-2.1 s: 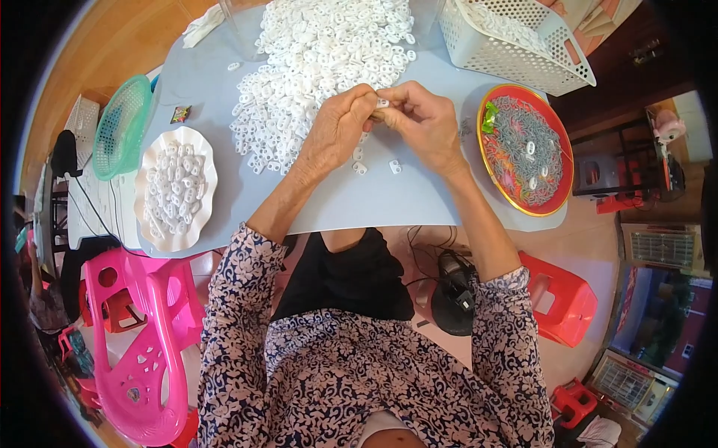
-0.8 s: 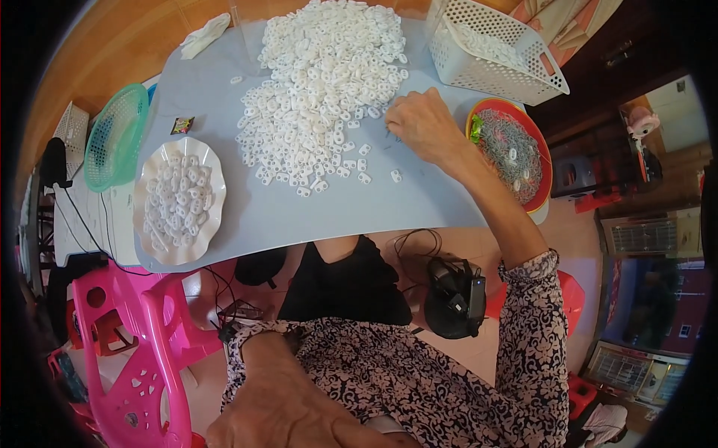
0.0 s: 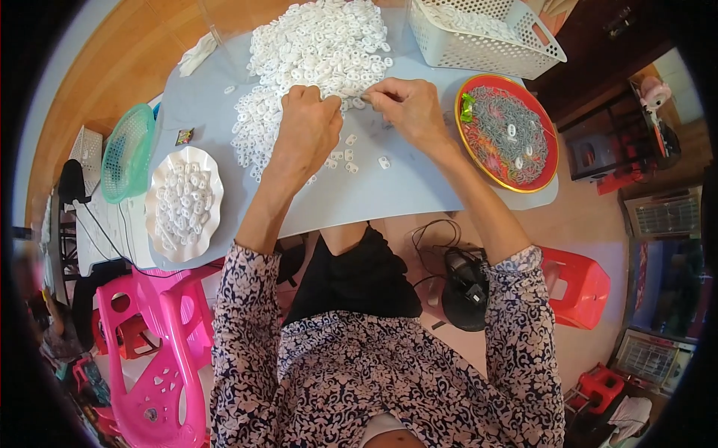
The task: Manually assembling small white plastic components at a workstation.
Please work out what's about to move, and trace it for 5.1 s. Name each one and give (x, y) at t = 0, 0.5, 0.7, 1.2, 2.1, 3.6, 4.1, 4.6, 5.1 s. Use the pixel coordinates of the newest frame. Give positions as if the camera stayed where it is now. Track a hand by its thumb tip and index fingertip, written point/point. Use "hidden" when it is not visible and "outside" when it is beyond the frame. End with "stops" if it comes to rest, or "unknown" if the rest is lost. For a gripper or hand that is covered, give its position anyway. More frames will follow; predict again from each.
small metal spring: (363, 94) (352, 100) (351, 103) (348, 106) (354, 110) (357, 103) stops
white plastic clip half: hidden hidden hidden (346, 106) (353, 115) stops
left hand: (334, 115)/(337, 110) (332, 124)/(337, 114) (336, 126)/(340, 117) (345, 115)/(350, 110) (345, 112)/(352, 117) (350, 110)/(357, 113) stops
right hand: (372, 97)/(370, 96) (364, 99)/(354, 96) (364, 106)/(357, 106) (356, 104)/(352, 103) (362, 109)/(355, 102) (363, 102)/(360, 92) (361, 104)/(357, 95) (362, 103)/(365, 108) (360, 104)/(365, 110)

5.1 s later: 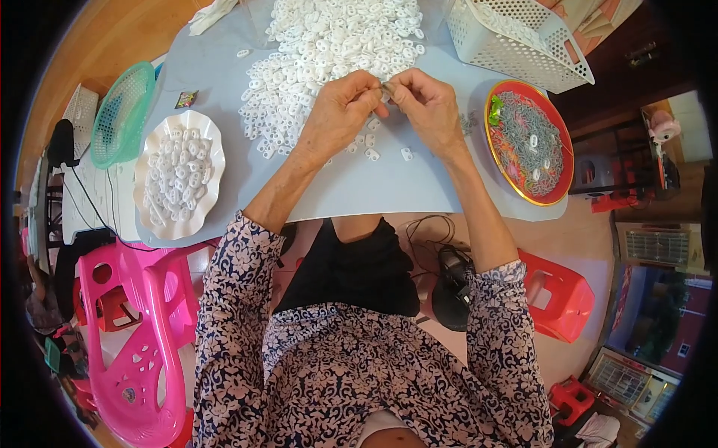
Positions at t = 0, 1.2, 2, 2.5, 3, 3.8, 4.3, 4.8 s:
white plastic clip half: (385, 96) (430, 61) (404, 77) (406, 77) (409, 73) (391, 76) stops
white plastic clip half: hidden hidden hidden (384, 89) (388, 78) (384, 70) stops
left hand: (378, 94)/(380, 98) (364, 99)/(370, 94) (371, 104)/(374, 94) (382, 96)/(383, 89) (385, 84)/(388, 78) (373, 68)/(379, 68) stops
right hand: (389, 87)/(393, 94) (432, 64)/(428, 63) (410, 74)/(405, 80) (414, 71)/(405, 77) (414, 68)/(404, 74) (396, 86)/(393, 71) stops

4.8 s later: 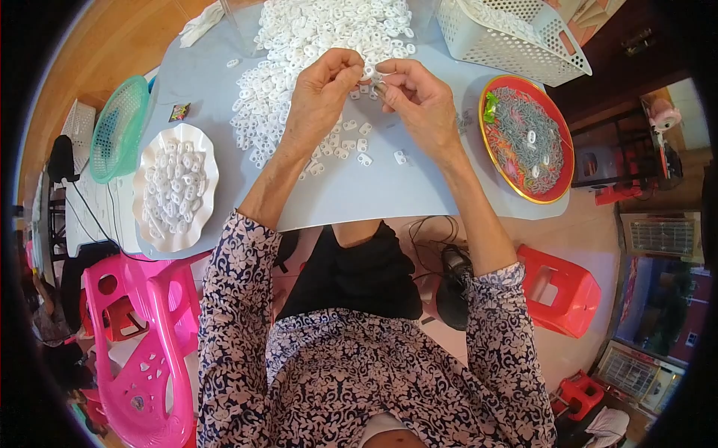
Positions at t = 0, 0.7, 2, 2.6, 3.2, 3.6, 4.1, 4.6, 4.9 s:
white plastic clip half: (377, 78) (380, 75) (382, 85) (380, 75) (382, 81) (381, 88) (382, 93) (381, 89) (384, 84)
white plastic clip half: (369, 71) (374, 74) (378, 78) (378, 71) (380, 78) (380, 80) (383, 88) (381, 87) (384, 81)
left hand: (357, 68)/(364, 68) (367, 71)/(371, 73) (369, 73)/(375, 95) (367, 74)/(373, 89) (368, 78)/(369, 97) (368, 76)/(370, 98) (371, 83)/(366, 106) (368, 84)/(366, 107) (375, 87)/(374, 103)
right hand: (385, 90)/(380, 72) (385, 89)/(381, 71) (377, 94)/(378, 73) (386, 87)/(385, 66) (386, 92)/(385, 72) (375, 98)/(380, 78) (372, 102)/(381, 91) (378, 95)/(379, 89) (388, 84)/(380, 80)

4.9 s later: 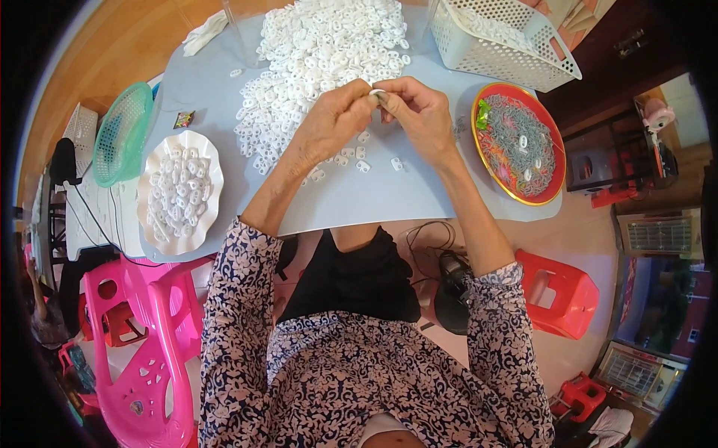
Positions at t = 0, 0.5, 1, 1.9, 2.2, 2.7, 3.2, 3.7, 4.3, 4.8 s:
left hand: (369, 98)/(367, 113) (307, 74)/(320, 76) (320, 78)/(329, 85) (363, 113)/(366, 102) (368, 103)/(371, 102) (367, 92)/(372, 84) (371, 92)/(372, 87) (372, 90)/(377, 96) stops
right hand: (380, 95)/(373, 90) outside (390, 117)/(392, 117) (384, 94)/(379, 88) (383, 92)/(377, 88) (392, 81)/(384, 75) (385, 85)/(382, 86) (386, 88)/(384, 83) (390, 84)/(385, 74) (387, 84)/(388, 72)

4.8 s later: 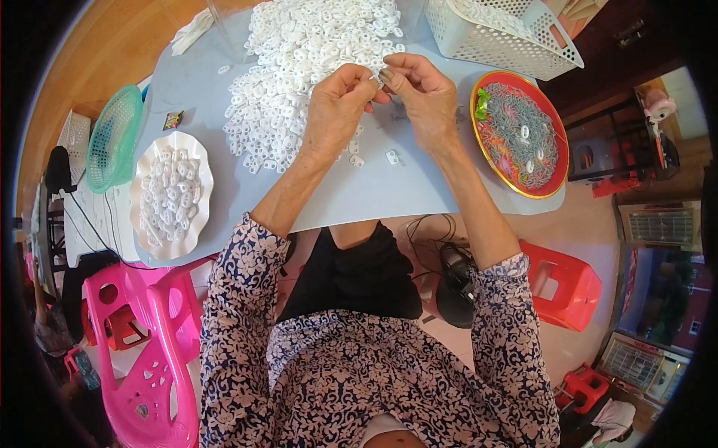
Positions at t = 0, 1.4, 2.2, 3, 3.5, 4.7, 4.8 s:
white plastic clip half: (377, 81) (387, 85) (384, 83) (395, 66) (378, 79) stops
left hand: (373, 81)/(379, 84) (380, 87)/(387, 92) (382, 90)/(385, 90) (337, 100)/(338, 94) (344, 110)/(346, 100) (363, 94)/(365, 97) (362, 89)/(367, 94)
right hand: (387, 73)/(387, 61) (392, 75)/(387, 84) (391, 75)/(387, 85) (398, 63)/(391, 68) (385, 75)/(380, 81) stops

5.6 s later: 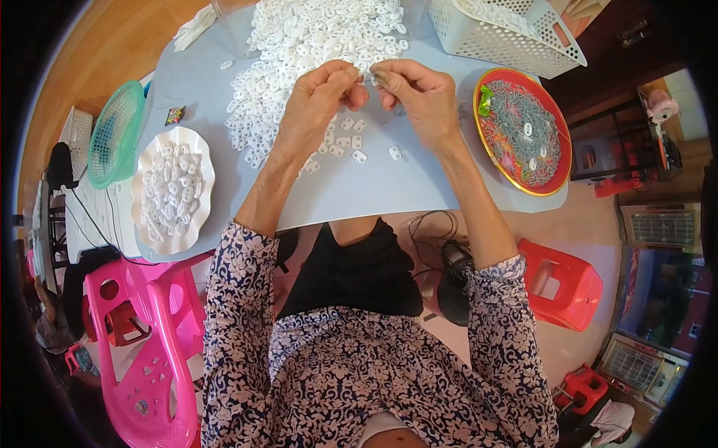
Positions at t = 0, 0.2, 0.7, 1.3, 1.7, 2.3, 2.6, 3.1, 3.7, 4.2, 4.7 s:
white plastic clip half: (361, 76) (363, 74) (365, 75) (364, 76) hidden hidden hidden (382, 70) (374, 68) (357, 62) (363, 75)
left hand: (349, 70)/(362, 85) (347, 69)/(361, 84) (354, 72)/(362, 87) (349, 69)/(362, 86) (345, 66)/(361, 85) (356, 73)/(370, 71) (361, 75)/(374, 75) (361, 76)/(370, 72) (367, 83)/(373, 78) (349, 66)/(355, 62) (353, 72)/(364, 79)
right hand: (384, 74)/(376, 72) (377, 81)/(371, 72) (378, 82)/(374, 70) (379, 82)/(374, 70) (383, 79)/(376, 60) (379, 81)/(368, 70) (382, 78)/(370, 70) (392, 70)/(385, 59) (384, 71)/(377, 64) (384, 77)/(380, 68) (380, 84)/(376, 73)

